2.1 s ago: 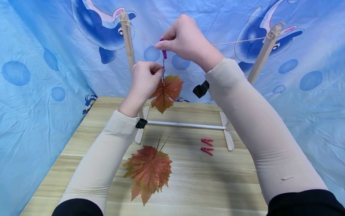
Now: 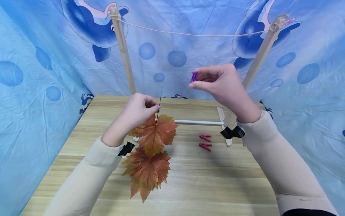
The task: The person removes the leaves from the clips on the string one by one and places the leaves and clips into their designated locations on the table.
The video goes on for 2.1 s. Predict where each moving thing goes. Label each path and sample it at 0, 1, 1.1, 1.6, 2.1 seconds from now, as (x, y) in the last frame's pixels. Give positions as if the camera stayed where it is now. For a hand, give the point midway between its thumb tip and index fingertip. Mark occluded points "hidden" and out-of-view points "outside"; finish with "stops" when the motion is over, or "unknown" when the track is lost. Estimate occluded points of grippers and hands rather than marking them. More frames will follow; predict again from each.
orange maple leaf: (155, 133) (153, 153) (152, 156) (151, 162) (151, 167)
purple clip: (194, 77) (197, 121) (197, 124) (199, 137) (201, 143)
left hand: (157, 109) (156, 128) (156, 130) (159, 137) (159, 143)
right hand: (188, 81) (194, 122) (194, 124) (197, 138) (199, 144)

